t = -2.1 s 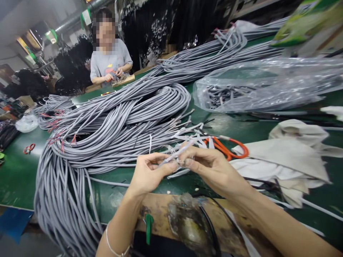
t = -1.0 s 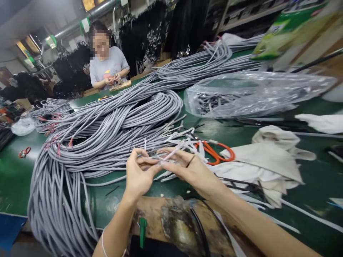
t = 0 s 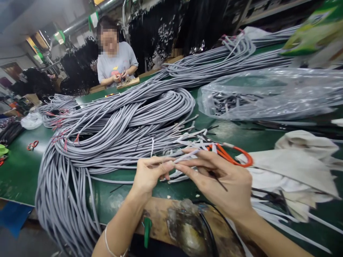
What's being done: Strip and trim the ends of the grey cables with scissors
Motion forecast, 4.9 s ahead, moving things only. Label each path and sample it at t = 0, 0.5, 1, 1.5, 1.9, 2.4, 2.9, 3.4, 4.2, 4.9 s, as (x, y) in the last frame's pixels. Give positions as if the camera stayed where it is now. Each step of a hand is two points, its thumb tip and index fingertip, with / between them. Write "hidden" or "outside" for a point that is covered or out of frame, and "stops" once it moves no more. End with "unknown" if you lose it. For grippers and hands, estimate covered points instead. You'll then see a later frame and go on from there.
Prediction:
grey cable: (165, 165) (152, 162) (161, 159) (160, 167) (163, 169) (165, 168) (160, 167) (153, 171) (159, 169) (169, 167)
short black sleeve tube: (220, 183) (229, 181) hidden hidden hidden hidden hidden (198, 186) (191, 178) hidden
left hand: (182, 161)/(179, 163) (151, 144)/(148, 154) (169, 155)/(171, 165) (173, 164)/(176, 157) (175, 165)/(178, 160) (177, 166)/(177, 161) (171, 161)/(175, 160) (165, 158)/(169, 162) (154, 149)/(161, 155) (179, 166)/(179, 173)
right hand: (177, 162)/(180, 152) (179, 162)/(181, 149) (188, 152)/(188, 154) (202, 161)/(202, 164) (191, 160)/(189, 166) (182, 161)/(183, 167) (213, 154)/(214, 159) (179, 162)/(172, 155) (170, 161)/(166, 170) (196, 153)/(181, 158)

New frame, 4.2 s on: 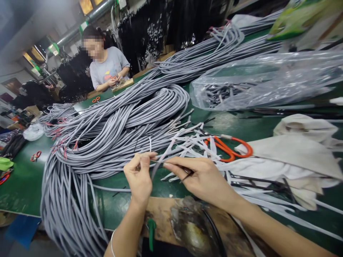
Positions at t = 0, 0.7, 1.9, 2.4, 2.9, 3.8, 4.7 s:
grey cable: (155, 170) (165, 167) (155, 169) (160, 168) (155, 167) (165, 165) (160, 176)
left hand: (147, 151)/(157, 156) (172, 166)/(176, 172) (158, 164)/(169, 162) (160, 164)/(172, 162) (154, 163)/(168, 161) (161, 164)/(170, 161) (169, 171)/(164, 184)
right hand: (165, 161)/(163, 170) (189, 150)/(175, 157) (249, 141)/(240, 144) (184, 212)/(181, 187) (211, 169)/(194, 175) (183, 162)/(171, 159) unknown

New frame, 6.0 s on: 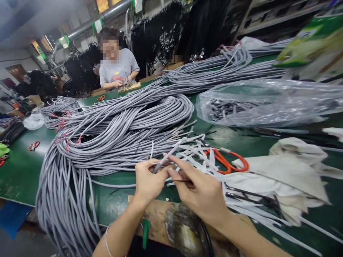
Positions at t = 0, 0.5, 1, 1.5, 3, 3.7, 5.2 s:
grey cable: (156, 168) (158, 167) (155, 160) (162, 166) (161, 168) (158, 172) (166, 166)
short black sleeve tube: (180, 181) (196, 175) hidden hidden hidden hidden (209, 177)
left hand: (173, 167)/(173, 167) (162, 154)/(162, 162) (159, 157)/(168, 164) (168, 166)/(176, 161) (170, 157)/(172, 173) (149, 148)/(148, 162) (168, 163)/(177, 162)
right hand: (171, 168)/(160, 157) (175, 164)/(171, 169) (176, 197)/(170, 205) (205, 170)/(201, 174) unknown

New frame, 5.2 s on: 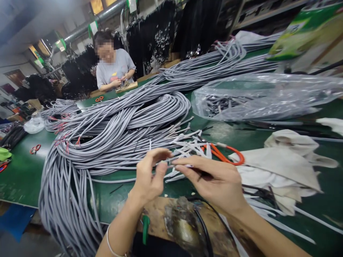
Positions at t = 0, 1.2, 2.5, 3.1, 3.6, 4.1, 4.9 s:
grey cable: (162, 163) (153, 167) (177, 174) (170, 163) (173, 166) (155, 156) (160, 159)
short black sleeve tube: (203, 172) (216, 149) hidden (211, 166) (204, 151) (214, 150) (180, 162)
left hand: (163, 160)/(172, 160) (156, 168)/(155, 175) (181, 167)/(192, 172) (174, 160)/(183, 165) (181, 161)/(182, 169) (165, 154)/(174, 158) (165, 158)/(171, 151)
right hand: (177, 164)/(172, 168) (189, 146)/(190, 152) (182, 155)/(195, 175) (182, 159)/(177, 160) (186, 161)/(186, 168) (187, 154)/(186, 160) (169, 159)/(167, 163)

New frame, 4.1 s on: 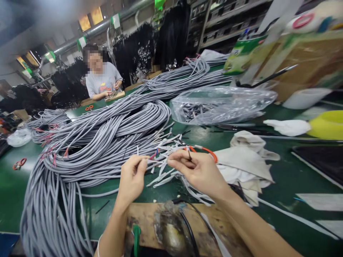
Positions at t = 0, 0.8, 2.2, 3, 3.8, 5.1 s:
grey cable: (141, 163) (149, 164) (145, 166) (147, 170) (147, 162) (142, 164)
orange-handled scissors: (202, 151) (202, 151) (192, 141) (176, 175) (172, 165) (170, 180)
short black sleeve tube: (189, 153) (163, 167) hidden hidden hidden hidden
white wrapping strip: hidden hidden (197, 142) (173, 166) (187, 175) (180, 188)
left hand: (149, 160)/(158, 163) (151, 164)/(156, 157) (137, 164)/(151, 169) (145, 165)/(156, 174) (147, 154)/(152, 158) (147, 163)/(149, 170)
right hand: (168, 159)/(168, 164) (153, 165)/(153, 169) (183, 145)/(181, 141) (162, 164)/(174, 172) (153, 161)/(164, 161) (156, 165)/(170, 176)

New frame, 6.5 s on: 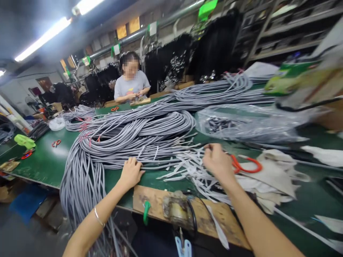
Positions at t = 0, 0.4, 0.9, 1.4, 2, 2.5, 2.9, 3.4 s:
grey cable: hidden (143, 148) (177, 158) (165, 157) (167, 160) (168, 161) (169, 161) (166, 158)
short black sleeve tube: hidden (198, 152) (214, 153) (188, 156) hidden hidden hidden hidden
left hand: (143, 171)/(145, 169) (146, 146)/(151, 145) (177, 159)/(182, 160) (171, 153)/(175, 149) (174, 155)/(179, 151) (175, 158)/(178, 156) (175, 158)/(181, 157) (172, 153)/(176, 151)

